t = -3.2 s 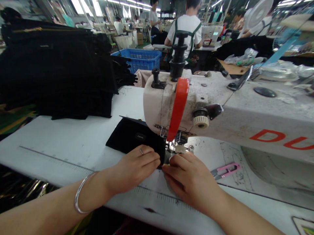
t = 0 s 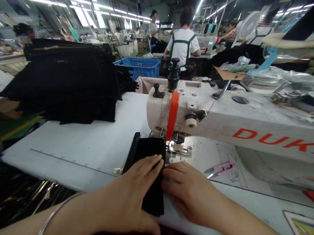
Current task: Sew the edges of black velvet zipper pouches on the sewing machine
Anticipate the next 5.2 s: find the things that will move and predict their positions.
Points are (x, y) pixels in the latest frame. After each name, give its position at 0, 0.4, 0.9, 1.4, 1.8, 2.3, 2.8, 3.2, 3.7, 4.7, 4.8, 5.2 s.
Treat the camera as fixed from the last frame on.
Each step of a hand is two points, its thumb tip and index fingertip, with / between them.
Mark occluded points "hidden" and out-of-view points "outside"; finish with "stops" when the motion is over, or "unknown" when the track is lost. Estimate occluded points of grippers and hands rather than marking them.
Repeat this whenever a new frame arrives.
black velvet zipper pouch: (146, 166) (146, 172) (146, 170) (145, 168) (146, 165) (146, 163) (145, 162) (146, 162) (146, 160) (146, 162) (145, 164) (146, 157)
left hand: (158, 207)/(164, 164) (149, 210)/(161, 204) (131, 190)/(153, 180) (131, 194)/(158, 181) (148, 203)/(161, 195) (152, 200)/(161, 202) (150, 198)/(159, 201) (151, 192)/(159, 194) (151, 185)/(156, 187) (150, 204)/(160, 205) (149, 205)/(159, 208) (149, 199)/(160, 200)
right hand: (170, 193)/(161, 187) (162, 223)/(158, 219) (160, 221)/(155, 212) (160, 214)/(156, 215) (162, 215)/(155, 209) (168, 223)/(160, 218) (164, 219)/(156, 211) (165, 211)/(158, 204) (163, 199)/(159, 202) (166, 219)/(160, 214) (167, 215)/(161, 212) (165, 206)/(158, 198)

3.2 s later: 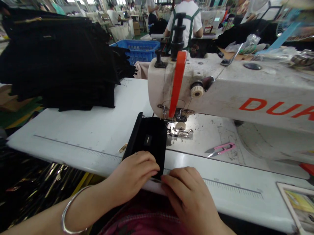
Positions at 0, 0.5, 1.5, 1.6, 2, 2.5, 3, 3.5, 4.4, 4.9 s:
black velvet zipper pouch: (148, 144) (147, 142) (148, 144) (147, 145) (147, 140) (149, 125) (148, 113) (148, 106) (135, 124) (138, 143)
left hand: (154, 169)/(161, 171) (153, 163)/(158, 165) (153, 179)/(162, 180) (152, 180)/(162, 182) (152, 175)/(162, 176) (155, 154)/(163, 155) (159, 136)/(166, 137) (162, 126)/(165, 129) (162, 146)/(163, 136) (163, 166)/(168, 153)
right hand: (167, 184)/(161, 179) (165, 175)/(161, 178) (168, 190)/(163, 187) (169, 187)/(163, 185) (167, 180)/(161, 175) (168, 165)/(160, 158) (170, 151)/(164, 142) (171, 147)/(165, 136) (171, 147)/(165, 140) (174, 151)/(164, 145)

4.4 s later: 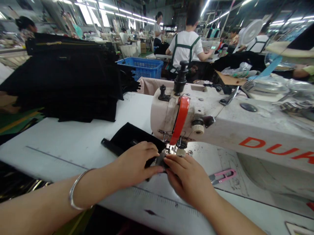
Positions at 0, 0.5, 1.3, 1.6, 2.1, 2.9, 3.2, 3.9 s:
black velvet zipper pouch: (133, 142) (136, 163) (139, 141) (142, 131) (138, 142) (138, 139) (140, 134) (140, 134)
left hand: (160, 168)/(162, 156) (160, 192)/(166, 177) (161, 162)/(166, 154) (155, 157)/(160, 154) (160, 160)/(163, 157) (161, 157)/(163, 158) (163, 151)/(164, 152) (162, 148)/(164, 150)
right hand: (170, 170)/(163, 160) (172, 174)/(163, 167) (174, 165)/(165, 155) (178, 159)/(178, 159) (173, 162)/(172, 161) (171, 165)/(165, 160) (172, 162)/(166, 153) (172, 161)/(166, 151)

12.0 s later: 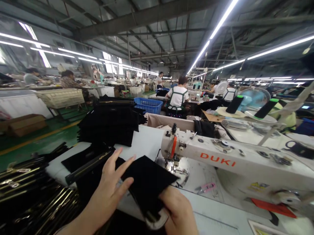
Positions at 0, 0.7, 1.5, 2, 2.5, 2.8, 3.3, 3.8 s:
black velvet zipper pouch: (148, 185) (158, 224) (158, 233) (155, 233) (131, 232) (139, 190) (145, 168) (147, 165)
left hand: (135, 182)/(135, 160) (162, 209)/(167, 188) (156, 208)/(156, 201) (154, 207)/(153, 204) (153, 202)/(153, 205) (157, 173)/(158, 172) (164, 168)/(167, 166) (163, 172)/(168, 168)
right hand: (161, 203)/(150, 197) (158, 211)/(155, 213) (167, 213)/(167, 217) (168, 214)/(169, 219) (162, 234)/(146, 232) (156, 194)/(153, 192) (167, 181)/(163, 179) (166, 183)/(161, 181)

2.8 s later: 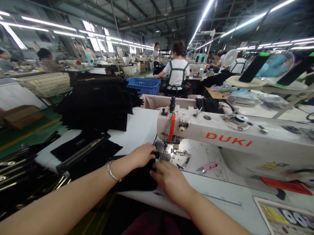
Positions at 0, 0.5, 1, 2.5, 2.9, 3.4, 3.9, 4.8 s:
black velvet zipper pouch: (137, 174) (142, 152) (144, 149) (145, 151) (146, 147) (147, 144) stops
left hand: (155, 155)/(156, 155) (163, 151)/(166, 148) (162, 154)/(167, 151) (160, 164)/(167, 160) (160, 163)/(167, 159) (162, 164)/(166, 163) (163, 163)/(166, 163) (160, 158)/(165, 155)
right hand: (155, 176)/(152, 175) (166, 163)/(162, 161) (165, 165)/(160, 163) (165, 172)/(165, 174) (167, 169)/(164, 168) (168, 167)/(165, 165) stops

